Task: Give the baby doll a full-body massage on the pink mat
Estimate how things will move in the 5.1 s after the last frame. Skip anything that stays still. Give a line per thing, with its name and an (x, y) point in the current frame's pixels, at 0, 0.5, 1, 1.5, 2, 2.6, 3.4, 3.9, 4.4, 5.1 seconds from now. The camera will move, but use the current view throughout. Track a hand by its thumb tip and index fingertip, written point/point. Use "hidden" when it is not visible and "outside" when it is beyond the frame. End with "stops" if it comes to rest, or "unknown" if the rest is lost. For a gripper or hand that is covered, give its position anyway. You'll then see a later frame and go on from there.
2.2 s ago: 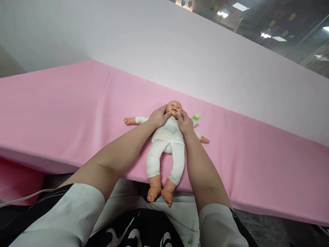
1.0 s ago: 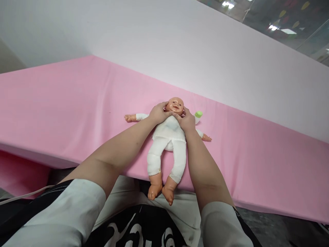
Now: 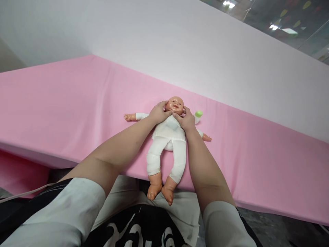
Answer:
left hand: (173, 112)/(170, 102) (173, 110)/(170, 102) (169, 106)/(170, 101) (173, 110)/(170, 103) (169, 105)/(170, 102) (170, 107)/(170, 102) (190, 102)/(189, 106) (193, 103)/(193, 109) (177, 99)/(188, 104) (171, 95)/(188, 102)
right hand: (173, 114)/(182, 106) (176, 111)/(182, 107) (181, 109)/(181, 108) (175, 111)/(182, 108) (181, 109)/(182, 107) (179, 110)/(181, 106) (194, 120)/(196, 109) (193, 121)/(195, 109) (173, 120)/(176, 106) (161, 131)/(169, 108)

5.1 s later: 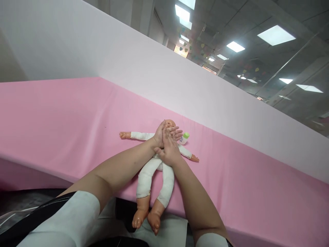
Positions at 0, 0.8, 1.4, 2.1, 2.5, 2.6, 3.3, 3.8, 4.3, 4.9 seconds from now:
left hand: (164, 119)/(178, 125) (164, 121)/(177, 128) (156, 113)/(169, 118) (169, 131)/(170, 133) (160, 140)/(162, 137) (160, 140)/(163, 137) (165, 156)/(169, 155) (166, 150)/(170, 142) (160, 141)/(163, 137) (160, 142)/(162, 136)
right hand: (152, 149)/(161, 129) (150, 150)/(160, 131) (152, 147)/(157, 131) (169, 149)/(166, 142) (153, 173)/(146, 161) (152, 174)/(146, 160) (176, 149)/(172, 141) (176, 150)/(172, 142) (166, 152)/(162, 145) (172, 146)/(170, 140)

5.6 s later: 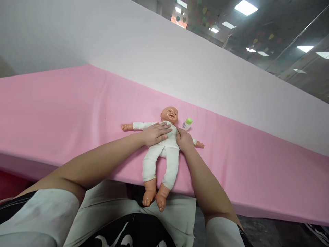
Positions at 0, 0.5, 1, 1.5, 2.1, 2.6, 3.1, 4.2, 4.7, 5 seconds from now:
left hand: (168, 136)/(172, 130) (161, 126)/(163, 122) (162, 126)/(164, 123) (173, 149)/(177, 151) (160, 125)/(163, 122) (159, 126)/(161, 124) (142, 124)/(137, 117) (135, 115)/(135, 113) (133, 112)/(134, 113) (135, 115)/(135, 112)
right hand: (178, 133)/(175, 128) (155, 154)/(147, 148) (169, 136)/(168, 128) (178, 135)/(175, 131) (162, 145)/(156, 137) (169, 136)/(169, 128) (191, 140)/(197, 134) (197, 137)/(199, 135) (200, 133)/(199, 135) (199, 136)/(200, 133)

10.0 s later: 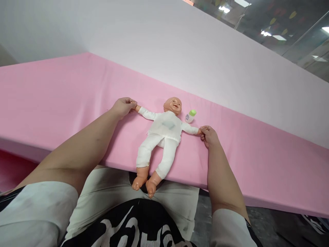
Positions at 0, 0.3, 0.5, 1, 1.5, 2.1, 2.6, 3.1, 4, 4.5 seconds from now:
left hand: (137, 105)/(136, 105) (135, 103)/(136, 105) (135, 105)/(136, 103) (143, 110)/(140, 107) (159, 128)/(164, 125) (143, 109)/(140, 108) (153, 122)/(156, 116) (158, 127)/(162, 123) (156, 125)/(159, 118) (157, 119)/(158, 115)
right hand: (200, 127)/(203, 129) (203, 124)/(203, 130) (202, 126)/(203, 127) (196, 127)/(198, 124) (177, 136)/(170, 130) (199, 125)/(203, 122) (187, 130)/(190, 122) (179, 134)/(178, 127) (184, 132)/(183, 123) (185, 128)/(188, 119)

